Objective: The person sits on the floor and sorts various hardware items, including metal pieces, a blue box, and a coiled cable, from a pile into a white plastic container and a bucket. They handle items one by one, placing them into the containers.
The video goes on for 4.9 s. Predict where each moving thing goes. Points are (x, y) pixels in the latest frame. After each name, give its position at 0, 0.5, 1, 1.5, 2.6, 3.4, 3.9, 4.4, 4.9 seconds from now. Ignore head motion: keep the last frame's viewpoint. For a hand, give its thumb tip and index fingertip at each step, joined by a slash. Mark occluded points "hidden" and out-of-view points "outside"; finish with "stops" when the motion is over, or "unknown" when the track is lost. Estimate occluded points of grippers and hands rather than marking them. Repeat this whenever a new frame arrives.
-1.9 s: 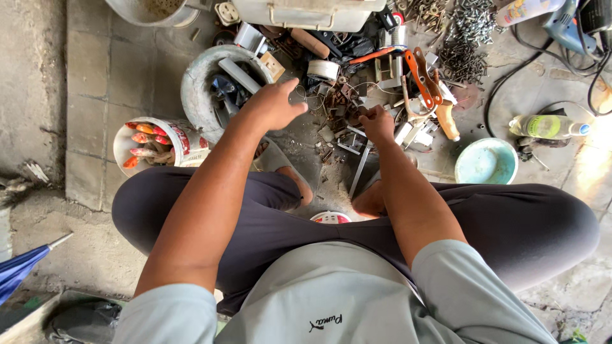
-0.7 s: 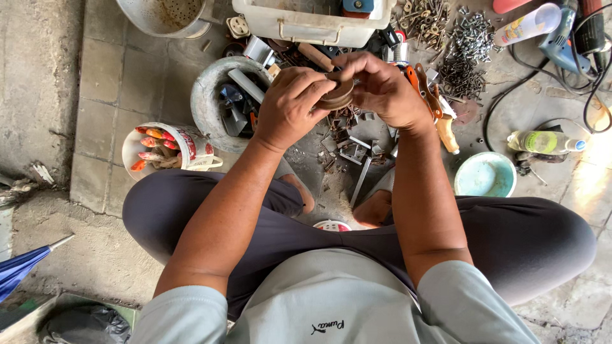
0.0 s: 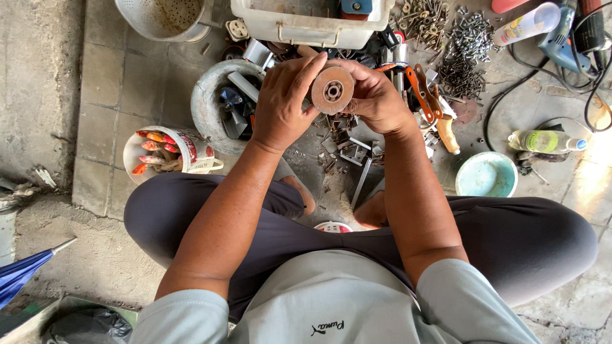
left hand: (323, 97)/(320, 53) (331, 101)/(321, 71) (324, 104)/(323, 70) (318, 94)/(300, 61) (307, 97)/(274, 61) (316, 122)/(309, 98) (285, 98)/(250, 66) (293, 99)/(260, 66) (294, 99)/(261, 68)
right hand: (338, 107)/(329, 64) (345, 97)/(331, 65) (344, 96)/(336, 69) (335, 98)/(335, 87) (352, 131)/(364, 119) (320, 105)/(317, 102) (357, 128)/(355, 109) (337, 121)/(348, 102) (348, 130)/(355, 121)

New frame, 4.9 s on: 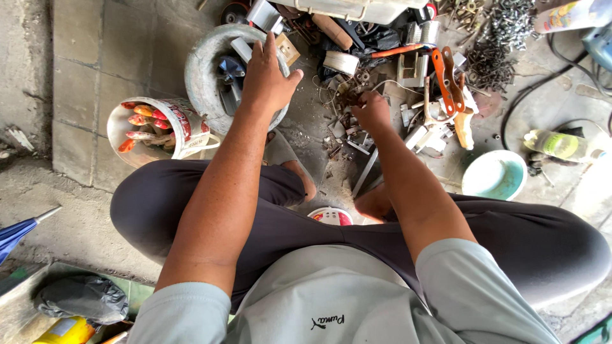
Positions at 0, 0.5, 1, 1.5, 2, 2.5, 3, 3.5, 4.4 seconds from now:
rusty metal fitting: (359, 101) (347, 95) (281, 76) (256, 99) hidden hidden hidden hidden hidden
left hand: (300, 72)/(265, 30) (329, 98)/(319, 62) (280, 67)/(275, 65) (247, 77)/(240, 79) (258, 50)/(235, 37) (246, 98)/(250, 98) (248, 103)/(247, 98) (259, 95)/(255, 92) (342, 103)/(337, 83)
right hand: (353, 110)/(361, 101) (353, 101)/(351, 94) (281, 85)/(281, 79) (316, 80)/(311, 75) (415, 86)/(419, 84) (384, 104)/(384, 101) (377, 108)/(378, 105) (358, 100)/(351, 92) (357, 102)/(355, 101)

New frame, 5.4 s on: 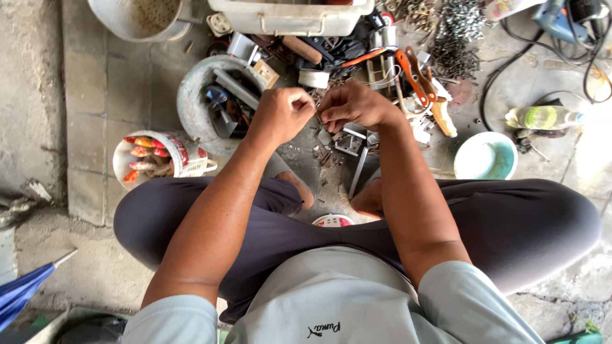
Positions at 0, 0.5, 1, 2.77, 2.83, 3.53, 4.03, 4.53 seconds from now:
left hand: (311, 104)/(311, 106) (308, 99)/(310, 112) (317, 116)/(311, 113) (304, 102)/(307, 90) (303, 101)/(307, 89) (302, 101)/(300, 90) (259, 108)/(248, 97) (277, 105)/(261, 91)
right hand: (323, 115)/(321, 113) (329, 96)/(323, 93) (373, 74)/(367, 82) unknown

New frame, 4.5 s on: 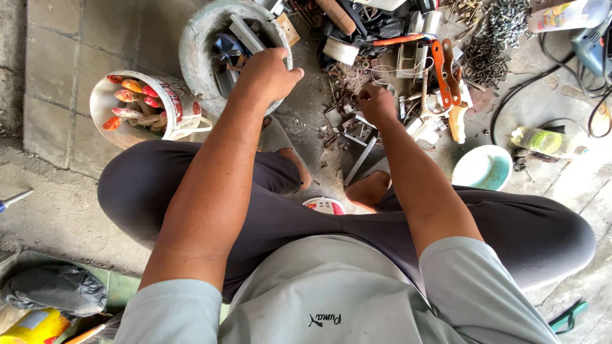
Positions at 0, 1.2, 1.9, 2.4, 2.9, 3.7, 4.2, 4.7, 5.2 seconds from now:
long aluminium channel: (361, 160) (361, 160) (361, 160) (361, 160) (361, 160) (361, 160) (364, 155) (351, 48) (256, 54)
short aluminium bracket: (357, 135) (357, 135) (355, 99) (294, 85) (258, 66) hidden hidden hidden hidden
small aluminium angle piece: (365, 121) (364, 113) (367, 86) (308, 53) (297, 65) (276, 61) hidden hidden hidden
left hand: (300, 72)/(282, 50) (293, 55)/(271, 27) (322, 83)/(310, 58) (282, 62)/(285, 57) (231, 45)/(229, 39) (275, 55)/(270, 46) (283, 58)/(263, 46) (322, 77)/(315, 61) (256, 36)/(217, 6)
right hand: (362, 100)/(360, 99) (370, 115)/(370, 108) (364, 87)/(364, 83) (311, 56)/(310, 50) (285, 63)/(284, 52) (376, 134)/(388, 145) (366, 146)/(371, 140) (372, 62)/(366, 58) (392, 120)/(392, 109)

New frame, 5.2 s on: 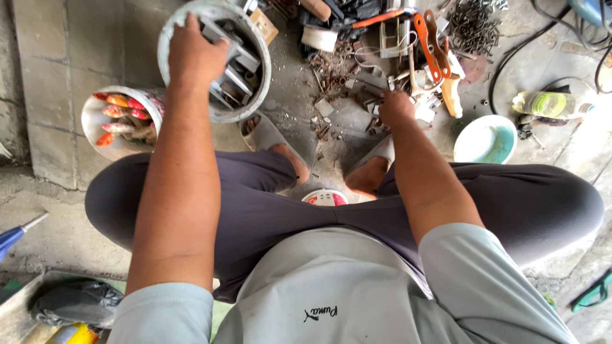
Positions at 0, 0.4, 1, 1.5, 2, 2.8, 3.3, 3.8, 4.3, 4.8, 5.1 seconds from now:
white-sided round cap with black interior: (318, 38) (318, 38) (318, 38) (318, 38) (318, 38) (322, 39) (283, 93) (279, 104) stops
flat grey metal plate: (373, 84) (338, 68) (219, 48) hidden hidden hidden hidden hidden hidden hidden hidden
small dark metal clip: hidden hidden hidden (341, 95) (307, 77) hidden hidden hidden hidden hidden hidden
tan metal bracket: hidden hidden hidden hidden hidden hidden hidden hidden (320, 80) (308, 82) (225, 48)
left hand: (230, 38)/(188, 12) (311, 75)/(299, 42) (232, 56)/(201, 39) (249, 45)/(213, 13) (302, 78)/(297, 61) (249, 54)/(222, 33) (256, 54)/(233, 35) (262, 58)/(240, 40) (270, 62)/(255, 41) (304, 79)/(304, 70) (230, 49)/(221, 43)
right hand: (384, 108)/(384, 96) (348, 71)/(352, 76) (339, 108)/(329, 92) (339, 104)/(341, 101) (318, 89)/(317, 85) (330, 62)/(338, 30) (296, 95)/(302, 78) (334, 83)/(328, 69) (320, 93)/(313, 80) (327, 74)/(320, 81) (324, 87)/(323, 63)

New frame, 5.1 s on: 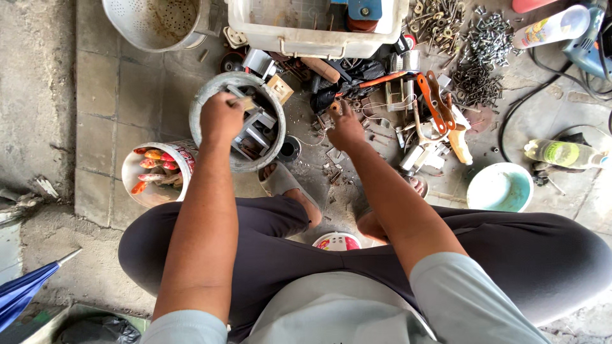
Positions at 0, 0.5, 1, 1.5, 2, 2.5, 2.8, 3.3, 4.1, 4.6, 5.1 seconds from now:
small orange disc: (336, 108) (304, 110) (267, 112) (241, 95) hidden hidden hidden hidden hidden hidden hidden
thin looped white wire: (378, 117) hidden hidden hidden (319, 132) (279, 153) (268, 165) (315, 151) (315, 151) (315, 151) hidden
small metal scraps: hidden hidden hidden hidden hidden hidden hidden hidden (381, 136) (370, 135) (326, 119)
left hand: (246, 103)/(239, 98) (289, 103)/(278, 86) (264, 114)/(261, 114) (235, 96)/(235, 105) (247, 117)/(251, 105) (263, 99)/(260, 90) (269, 99)/(258, 87) (275, 104)/(264, 90) (280, 108)/(270, 91) (289, 112)/(279, 93) (321, 113)/(316, 109)
right hand: (332, 130)/(331, 108) (327, 133)/(328, 108) (350, 132)/(348, 116) (372, 135)/(375, 133) (321, 107)/(316, 114) (289, 153)/(273, 147) (280, 158)/(274, 153) (383, 134)/(378, 116) (383, 155)/(386, 151) (368, 154)/(368, 148) (325, 123)/(328, 118)

